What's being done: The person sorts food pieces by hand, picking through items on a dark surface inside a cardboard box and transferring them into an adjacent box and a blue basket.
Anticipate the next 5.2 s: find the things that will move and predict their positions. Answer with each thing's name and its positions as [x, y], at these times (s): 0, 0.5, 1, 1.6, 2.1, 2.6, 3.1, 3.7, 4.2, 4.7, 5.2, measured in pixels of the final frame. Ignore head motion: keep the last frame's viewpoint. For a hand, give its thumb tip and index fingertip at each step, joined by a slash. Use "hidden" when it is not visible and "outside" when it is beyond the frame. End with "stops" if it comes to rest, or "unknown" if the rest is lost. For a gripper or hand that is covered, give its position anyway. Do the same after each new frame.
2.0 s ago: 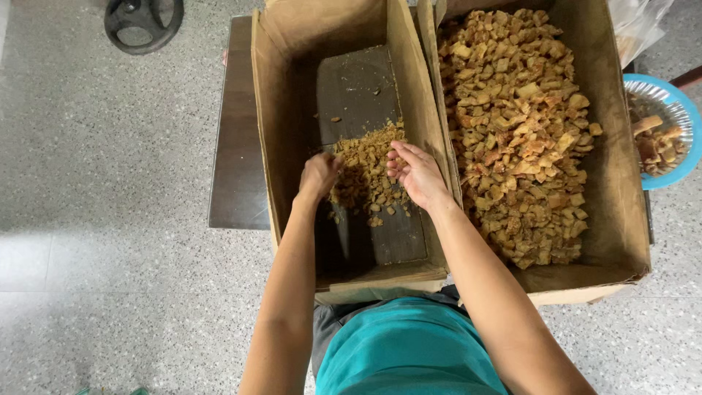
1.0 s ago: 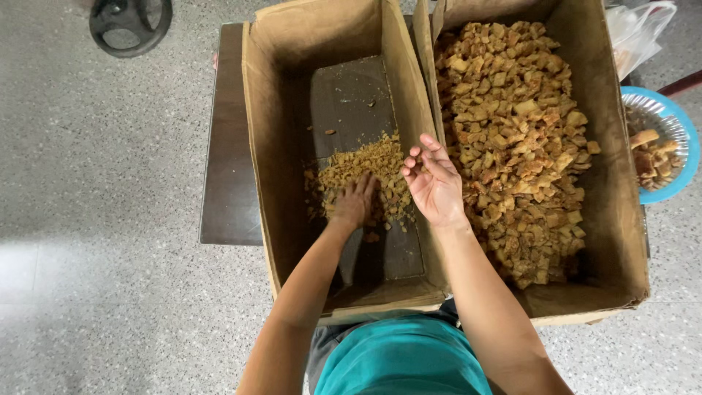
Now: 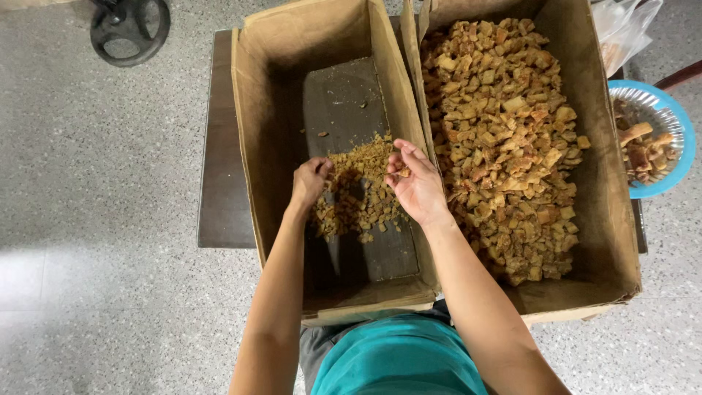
pile of small fried food bits: [360, 189] [360, 189] [360, 189] [360, 189] [360, 189] [360, 189] [340, 185] [338, 186] [346, 195] stops
few golden fried food pieces: [403, 172] [427, 169] hidden hidden hidden hidden hidden hidden hidden hidden hidden
left hand: [332, 162]/[332, 161] [355, 155]/[357, 142] [345, 181]/[342, 180] [344, 188]/[353, 182] [382, 166]/[376, 162] [354, 194]/[357, 187] [377, 198]/[387, 185] [347, 206]/[348, 196] [322, 166]/[324, 163] [335, 160]/[340, 153] [354, 167]/[360, 172]
right hand: [406, 149]/[396, 143] [431, 145]/[422, 145] [480, 137]/[480, 128] [423, 150]/[419, 139] [383, 176]/[379, 166] [501, 130]/[498, 125] [429, 141]/[426, 131] [384, 167]/[384, 153] [387, 166]/[386, 155] [384, 167]/[380, 156] [372, 172]/[367, 163]

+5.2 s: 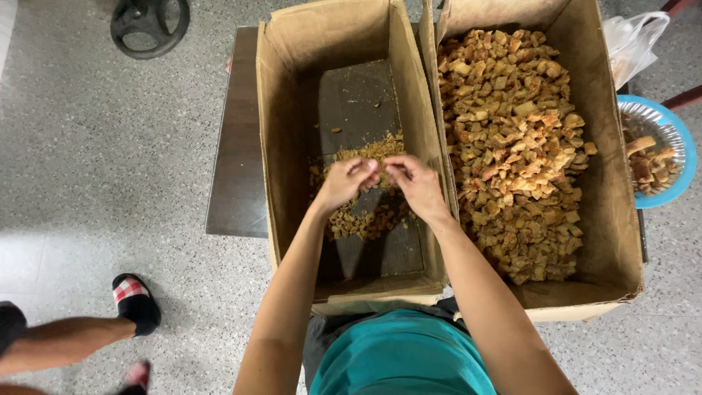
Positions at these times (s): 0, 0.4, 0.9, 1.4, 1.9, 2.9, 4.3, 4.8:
small handful of golden fried food pieces: hidden hidden hidden [403, 176] [395, 183] [416, 169] [433, 162] [442, 152]
left hand: [372, 163]/[377, 169] [341, 153]/[343, 145] [350, 174]/[351, 168] [367, 168]/[373, 159] [371, 174]/[378, 189] [341, 205]/[337, 190] [351, 137]/[360, 129] [321, 177]/[333, 155]
right hand: [389, 169]/[384, 160] [410, 154]/[414, 152] [415, 151]/[415, 144] [403, 158]/[395, 159] [382, 176]/[376, 172] [417, 160]/[415, 154] [441, 151]/[437, 144] [451, 143]/[447, 137]

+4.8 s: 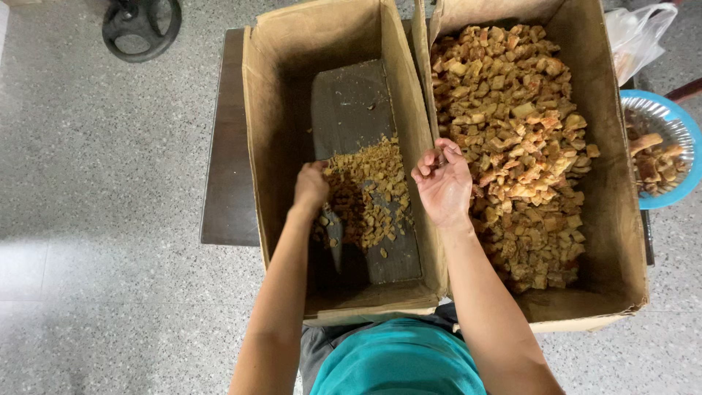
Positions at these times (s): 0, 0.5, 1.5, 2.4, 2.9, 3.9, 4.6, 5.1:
small handful of golden fried food pieces: [437, 161] [434, 162] [431, 161] [430, 165] [428, 164] [427, 166] [392, 183] [412, 173]
left hand: [316, 184]/[328, 161] [363, 194]/[385, 175] [382, 192]/[393, 184] [385, 260]/[394, 257] [347, 186]/[355, 175] [360, 204]/[365, 194] [372, 184]/[365, 157] [367, 176]/[364, 175]
right hand: [446, 151]/[442, 146] [443, 151]/[438, 147] [441, 147]/[435, 143] [435, 149]/[430, 146] [431, 149]/[427, 146] [430, 151]/[426, 147] [383, 176]/[378, 172] [412, 151]/[409, 159]

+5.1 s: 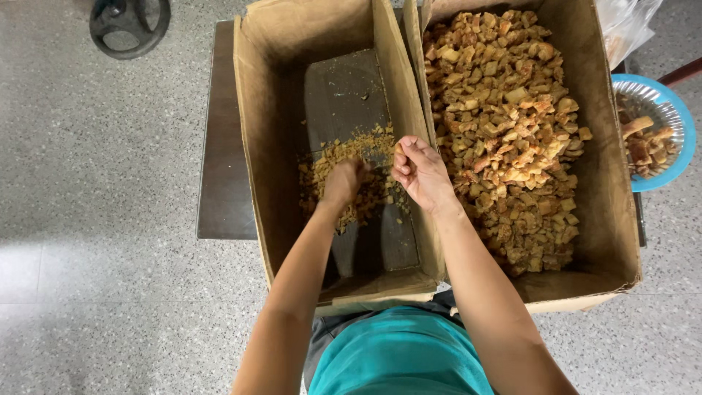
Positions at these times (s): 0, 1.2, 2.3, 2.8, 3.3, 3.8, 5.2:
small handful of golden fried food pieces: [407, 161] [405, 166] [403, 163] [402, 166] [392, 170] hidden hidden
left hand: [362, 168]/[360, 166] [340, 166]/[342, 160] [348, 175]/[350, 167] [346, 156]/[354, 153] [367, 160]/[367, 153] [344, 189]/[344, 187] [363, 169]/[362, 160]
right hand: [406, 140]/[403, 147] [403, 138]/[389, 140] [401, 140]/[389, 138] [399, 142]/[387, 142] [383, 158]/[376, 155] [498, 112]/[500, 103] [373, 171]/[370, 161]

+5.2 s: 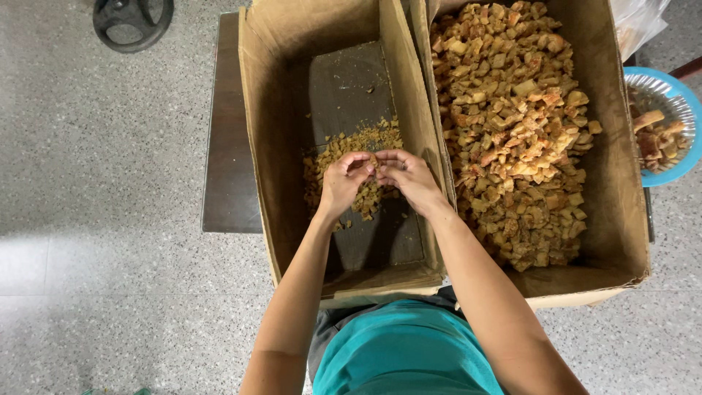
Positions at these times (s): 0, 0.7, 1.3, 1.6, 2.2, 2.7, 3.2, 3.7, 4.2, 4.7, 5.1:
small handful of golden fried food pieces: [380, 170] [388, 163] [397, 165] [407, 159] [401, 168] [396, 162] [402, 162] [406, 162] [405, 158] [391, 165] [390, 163]
left hand: [370, 166]/[369, 156] [367, 165]/[358, 146] [339, 150]/[338, 125] [327, 162]/[331, 159] [356, 185]/[351, 180] [376, 149]/[377, 144] [334, 156]/[335, 148] [368, 195]/[370, 180] [368, 201]/[369, 185] [374, 146]/[368, 145] [367, 152]/[368, 143]
right hand: [381, 167]/[377, 157] [391, 165]/[382, 151] [396, 147]/[392, 148] [414, 134]/[409, 157] [403, 144]/[401, 153] [400, 143]/[388, 145] [407, 137]/[398, 151] [406, 142]/[393, 134] [404, 147]/[396, 131] [394, 138]/[380, 148] [389, 146]/[380, 145]

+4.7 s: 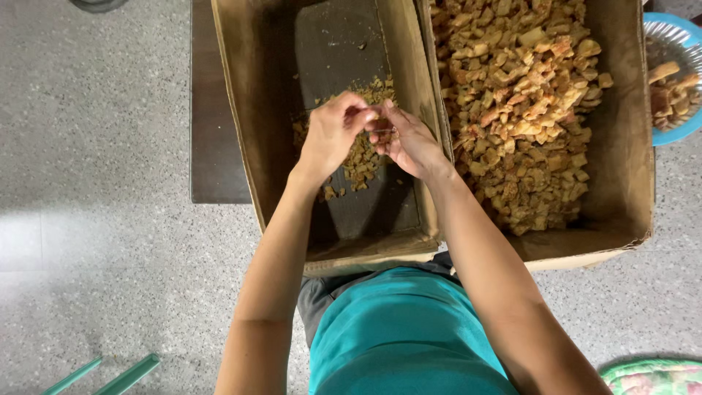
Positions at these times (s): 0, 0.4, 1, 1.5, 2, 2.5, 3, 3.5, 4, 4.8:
small handful of golden fried food pieces: [386, 135] [385, 133] [394, 125] [392, 130] [394, 125] [529, 80] hidden hidden hidden hidden
left hand: [367, 115]/[362, 114] [361, 122]/[362, 111] [354, 154]/[356, 151] [343, 133]/[348, 125] [344, 117]/[346, 106] [336, 151]/[332, 127] [347, 157]/[365, 121] [325, 126]/[331, 121] [353, 143]/[357, 134] [365, 129]/[371, 128]
right hand: [390, 105]/[374, 116] [384, 115]/[375, 114] [398, 106]/[385, 103] [395, 113]/[381, 112] [398, 107]/[390, 113] [552, 56]/[537, 63] [572, 30]/[569, 28] [411, 96]/[403, 87] [414, 91]/[400, 88] [382, 122]/[369, 116]

